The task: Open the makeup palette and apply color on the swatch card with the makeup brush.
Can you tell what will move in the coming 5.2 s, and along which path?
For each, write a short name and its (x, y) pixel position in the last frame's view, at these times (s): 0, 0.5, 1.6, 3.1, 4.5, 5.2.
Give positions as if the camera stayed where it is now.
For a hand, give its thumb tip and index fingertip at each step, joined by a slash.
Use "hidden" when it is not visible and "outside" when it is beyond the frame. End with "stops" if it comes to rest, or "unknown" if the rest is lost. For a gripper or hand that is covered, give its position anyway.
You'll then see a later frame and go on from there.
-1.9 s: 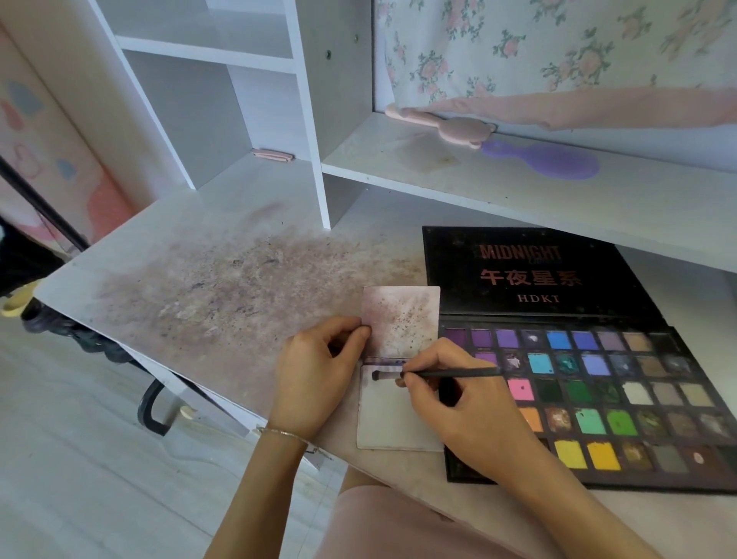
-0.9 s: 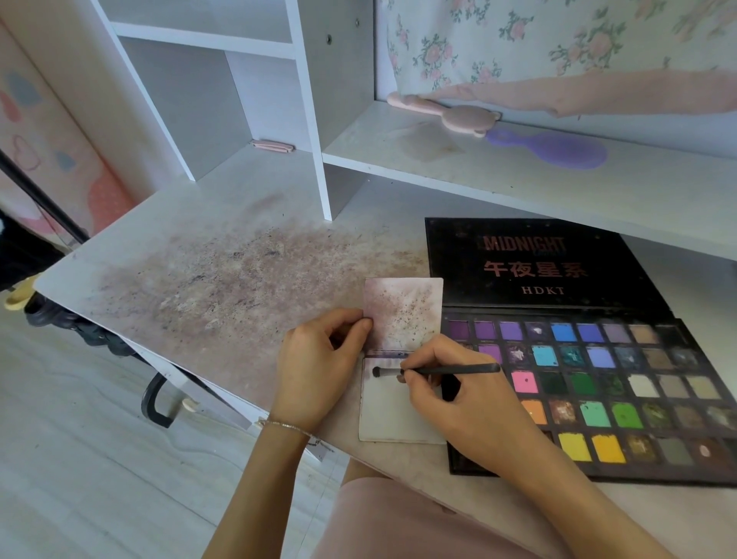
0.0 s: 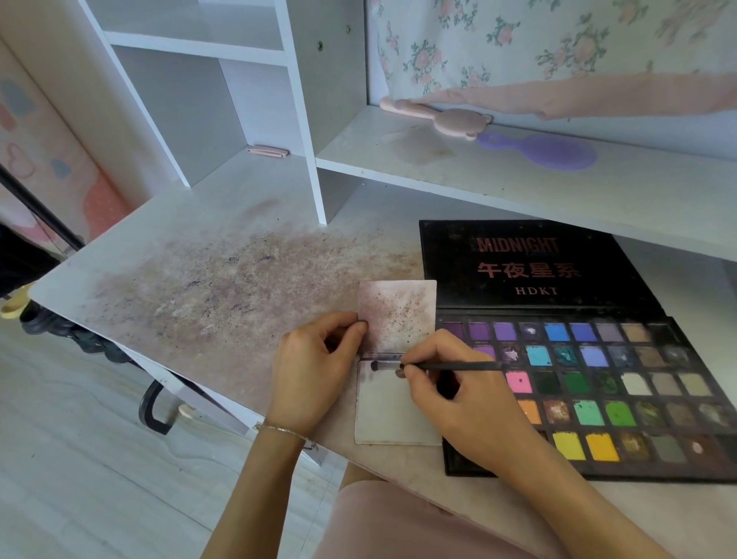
black makeup brush: (436, 365) (550, 318) (578, 332) (443, 363) (435, 371) (458, 357)
right hand: (400, 365)/(398, 370) (513, 316)/(501, 312) (530, 341)/(527, 350) (404, 367)/(404, 368) (400, 375)/(401, 378) (421, 352)/(417, 349)

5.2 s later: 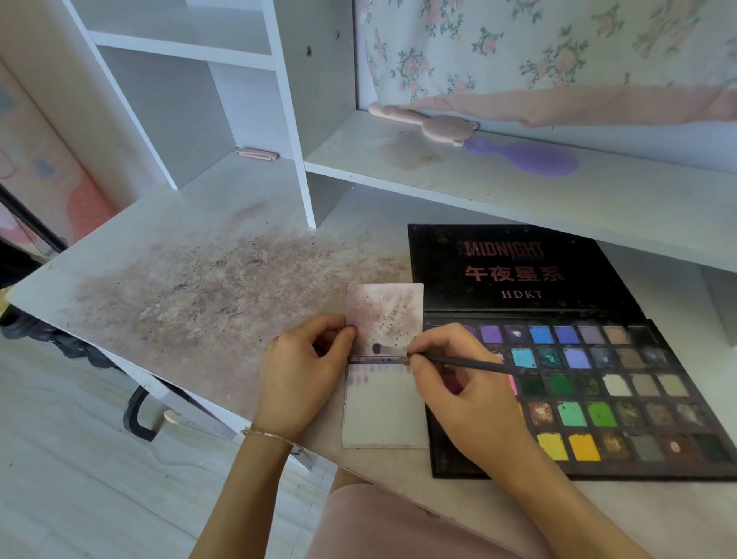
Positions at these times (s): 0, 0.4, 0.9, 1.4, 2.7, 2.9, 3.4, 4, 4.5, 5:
black makeup brush: (444, 360) (547, 344) (621, 378) (616, 379) (440, 377) (440, 377) (436, 378) (435, 377) (435, 377) (516, 351)
left hand: (349, 328)/(355, 327) (349, 326)/(357, 326) (348, 328)/(353, 322) (349, 328)/(356, 326) (349, 326)/(353, 322) (347, 326)/(353, 322) (345, 325)/(347, 312) stops
right hand: (408, 355)/(404, 353) (495, 334)/(485, 325) (570, 360)/(567, 360) (563, 364)/(566, 367) (411, 372)/(408, 374) (410, 374)/(407, 375) (407, 376)/(402, 377) (407, 374)/(402, 374) (408, 374)/(403, 374) (481, 340)/(469, 333)

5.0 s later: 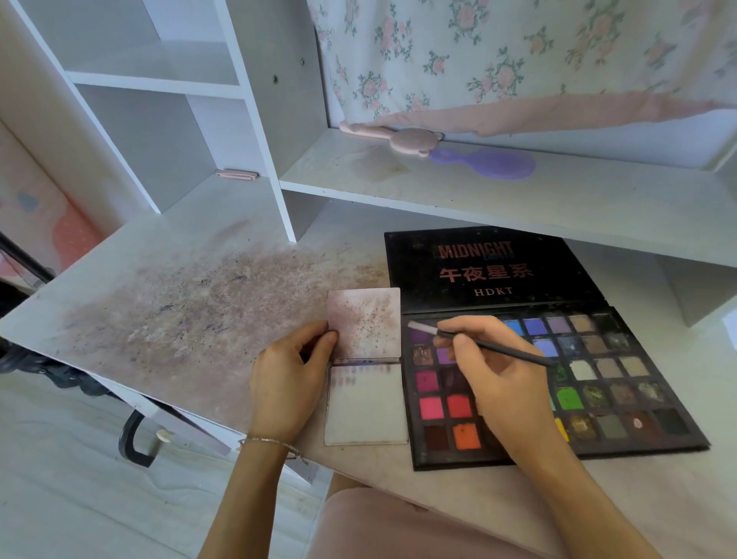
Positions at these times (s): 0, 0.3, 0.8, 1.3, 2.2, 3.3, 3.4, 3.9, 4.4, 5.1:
black makeup brush: (481, 343) (596, 345) (603, 355) (593, 356) (563, 360) (417, 364) (416, 366) (415, 364) (415, 363) (461, 348)
right hand: (451, 336)/(436, 330) (558, 331)/(555, 322) (565, 352)/(554, 343) (558, 351)/(548, 341) (521, 357)/(520, 350) (394, 365)/(389, 369) (393, 366)/(388, 370) (394, 365)/(387, 368) (394, 364)/(389, 369) (438, 346)/(423, 341)

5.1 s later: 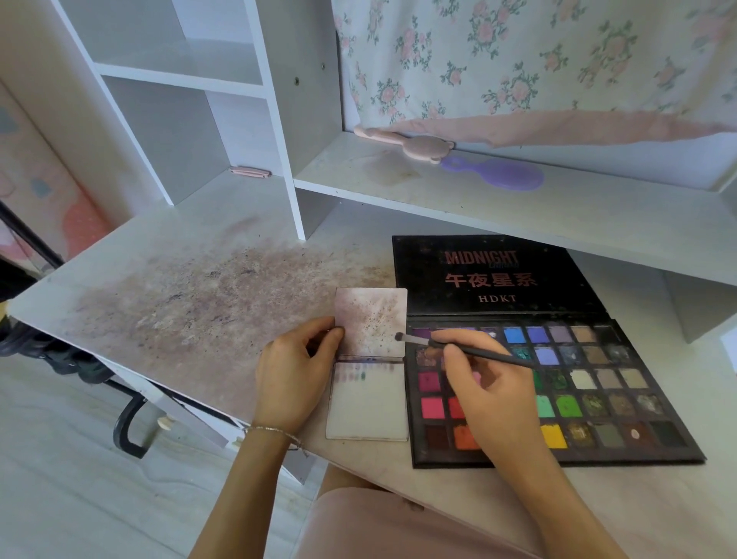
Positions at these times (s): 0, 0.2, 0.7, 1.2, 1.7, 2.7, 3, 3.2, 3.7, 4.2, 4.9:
black makeup brush: (465, 349) (533, 353) (647, 370) (630, 373) (607, 381) (428, 366) (426, 368) (426, 366) (426, 365) (441, 355) (622, 374)
right hand: (443, 346)/(428, 340) (502, 347)/(490, 339) (607, 353)/(601, 354) (596, 364)/(591, 363) (568, 372)/(562, 364) (404, 367)/(400, 364) (404, 367)/(398, 366) (404, 366)/(401, 367) (404, 367)/(403, 366) (418, 355)/(412, 355) (585, 364)/(583, 360)

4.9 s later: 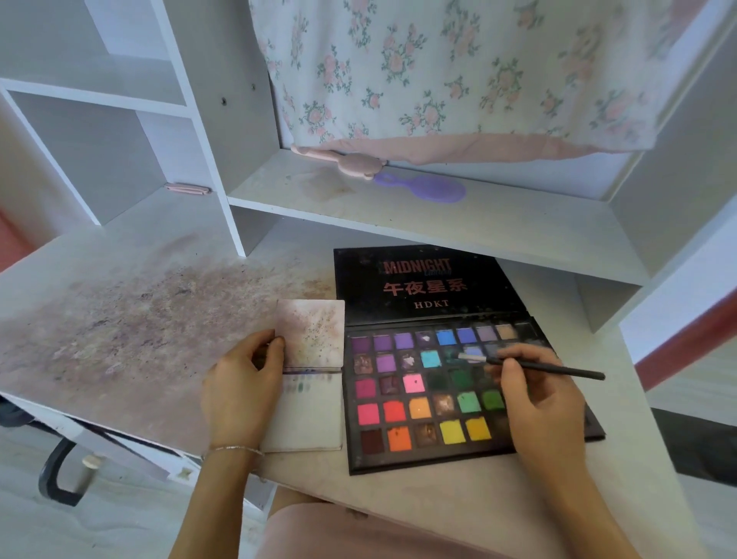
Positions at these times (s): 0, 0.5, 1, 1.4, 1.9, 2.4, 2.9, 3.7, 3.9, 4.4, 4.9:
black makeup brush: (530, 365) (590, 367) (575, 366) (566, 368) (408, 379) (368, 383) (364, 383) (387, 379) (419, 368) (556, 357) (548, 362)
right hand: (502, 359)/(496, 356) (564, 357)/(557, 349) (554, 358)/(545, 353) (540, 358)/(533, 355) (382, 378)/(369, 378) (345, 385)/(336, 382) (344, 384)/(336, 381) (361, 377)/(350, 374) (396, 365)/(380, 360) (530, 350)/(520, 344) (527, 355)/(516, 351)

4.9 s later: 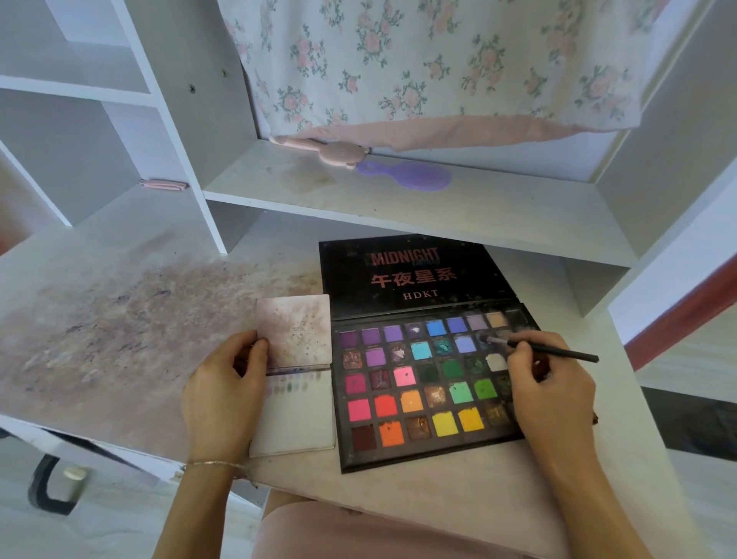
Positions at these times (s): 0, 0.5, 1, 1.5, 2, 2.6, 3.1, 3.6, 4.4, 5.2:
black makeup brush: (539, 348) (544, 350) (462, 361) (363, 372) (359, 375) (360, 373) (369, 373) (492, 351) (585, 357) (559, 365)
right hand: (518, 343)/(507, 338) (520, 343)/(511, 337) (432, 356)/(423, 358) (345, 373)/(334, 379) (339, 377)/(330, 383) (340, 376)/(330, 382) (345, 373)/(334, 380) (465, 340)/(453, 335) (574, 350)/(559, 338) (529, 353)/(519, 340)

